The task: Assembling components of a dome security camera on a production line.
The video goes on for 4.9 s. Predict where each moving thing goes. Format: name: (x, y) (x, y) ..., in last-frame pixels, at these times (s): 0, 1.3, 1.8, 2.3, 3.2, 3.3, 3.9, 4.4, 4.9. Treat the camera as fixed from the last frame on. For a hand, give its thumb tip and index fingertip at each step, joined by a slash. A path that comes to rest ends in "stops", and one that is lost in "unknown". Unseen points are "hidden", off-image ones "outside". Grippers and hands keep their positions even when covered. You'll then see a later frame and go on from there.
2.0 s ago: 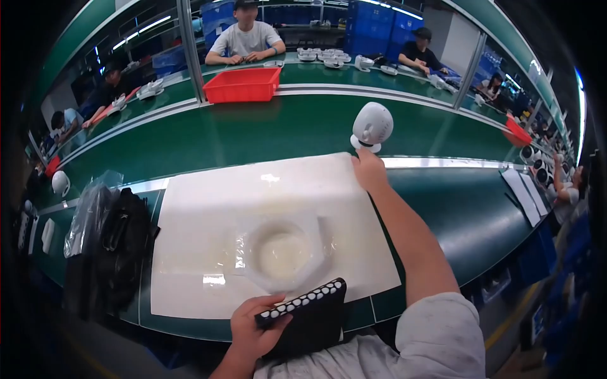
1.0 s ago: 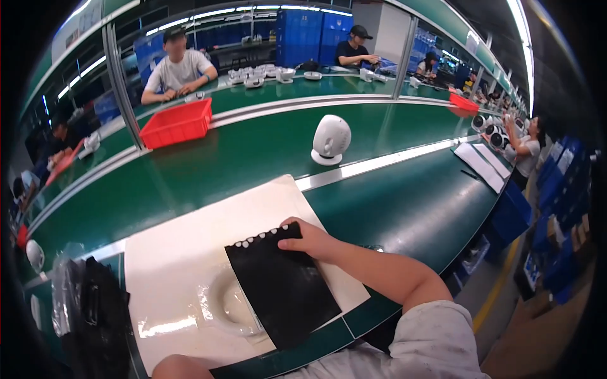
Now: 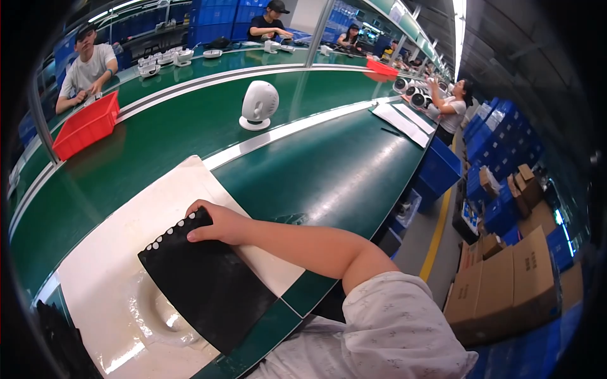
black sheet of adhesive pads: (206, 280) (198, 276) (198, 275) (197, 276) (195, 272) (194, 271) (196, 272) (205, 275) (208, 278)

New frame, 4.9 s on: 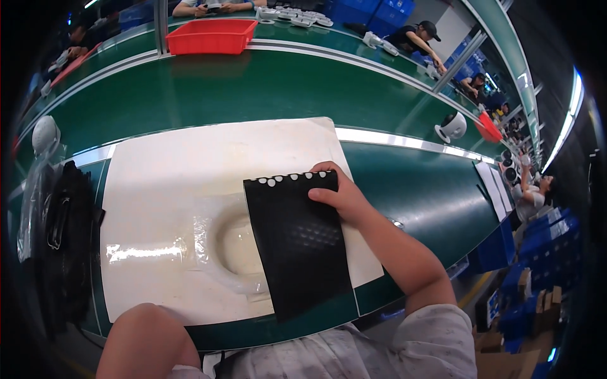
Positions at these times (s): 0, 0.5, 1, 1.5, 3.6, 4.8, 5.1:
black sheet of adhesive pads: (299, 243) (291, 237) (291, 236) (287, 235) (281, 234) (289, 237) (287, 238)
right hand: (309, 196)/(310, 172) (303, 194)/(305, 171) (302, 192)/(305, 171) (298, 190)/(302, 170) (289, 193)/(292, 171) (296, 190)/(300, 170) (296, 191)/(300, 171)

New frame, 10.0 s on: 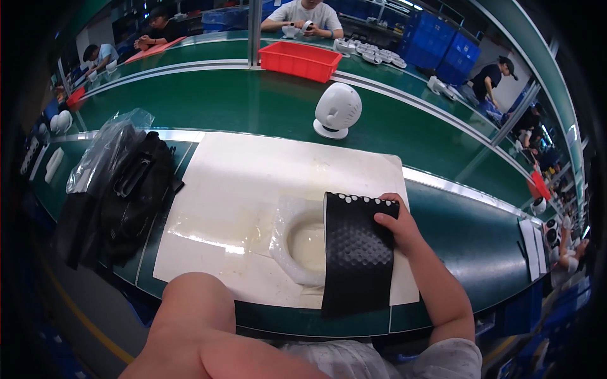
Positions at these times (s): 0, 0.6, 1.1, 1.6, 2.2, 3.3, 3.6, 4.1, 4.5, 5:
black sheet of adhesive pads: (359, 253) (358, 252) (332, 243) (299, 257) (340, 337) (317, 312) (327, 319) (316, 312) stops
white dome camera with round base: (338, 110) (338, 110) (338, 110) (382, 123) (391, 145) (331, 238) stops
left hand: (325, 288)/(325, 164) (323, 275)/(315, 159) (313, 245)/(293, 164) (273, 248)/(276, 223) (299, 329)/(308, 319) (290, 327)/(301, 298) (299, 338)/(308, 304) (294, 314)/(272, 260) (286, 306)/(269, 296) (292, 304)/(282, 302)

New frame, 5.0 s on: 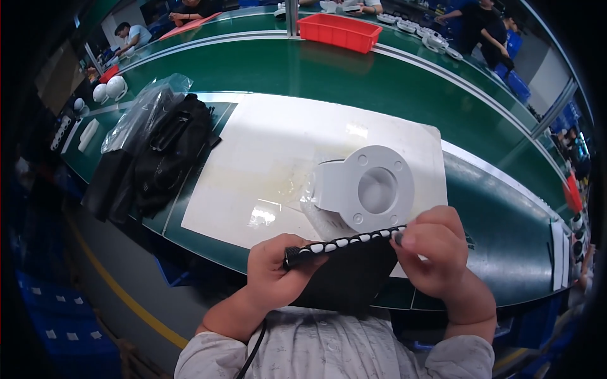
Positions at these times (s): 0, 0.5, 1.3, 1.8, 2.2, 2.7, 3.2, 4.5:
black sheet of adhesive pads: (343, 268) (343, 268) (357, 274) (354, 275) (351, 274) (343, 279) (343, 279) (350, 277)
small black rubber pad: hidden hidden (399, 168) (371, 163) (370, 166) (366, 225) stops
small black rubber pad: hidden (393, 235) (397, 138) (386, 145) (376, 150) (373, 165) stops
small black rubber pad: (398, 238) (416, 262) (414, 114) (386, 117) (391, 131) (397, 150) (402, 169) (402, 169)
left hand: (318, 258)/(308, 254) (323, 261)/(316, 258) (332, 263)/(342, 247) (330, 263)/(343, 245) (330, 262)/(343, 244) (332, 259)/(344, 245) (339, 257)/(343, 244) (341, 259)/(341, 246)
right hand: (401, 243)/(408, 240) (392, 247)/(418, 259) (413, 171)/(415, 114) (379, 168)/(383, 118) (390, 185)/(380, 154) (375, 224)/(379, 221) (375, 255)/(384, 231) (405, 228)/(407, 220)

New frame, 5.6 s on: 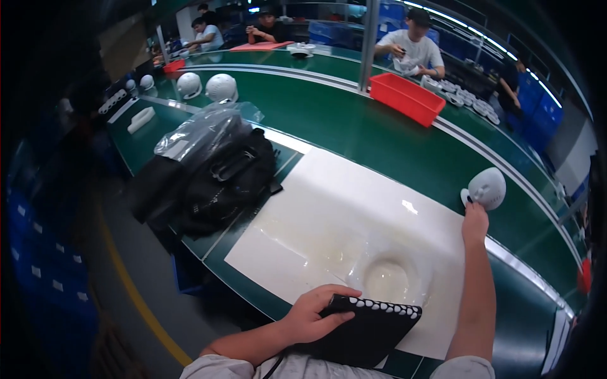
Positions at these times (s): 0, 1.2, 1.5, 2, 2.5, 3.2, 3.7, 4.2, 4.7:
black sheet of adhesive pads: (365, 330) (353, 329) (353, 330) (353, 329) (332, 315) (329, 315) (333, 315) (333, 309) (342, 319)
white dome camera with round base: (486, 189) (519, 223) stops
left hand: (348, 316)/(354, 304) (337, 303)/(340, 293) (339, 303)/(342, 294) (338, 304)/(341, 293) (319, 300)/(318, 280) (308, 291)/(306, 273) (312, 290)/(313, 280) (313, 290)/(314, 277) (325, 298)/(322, 278)

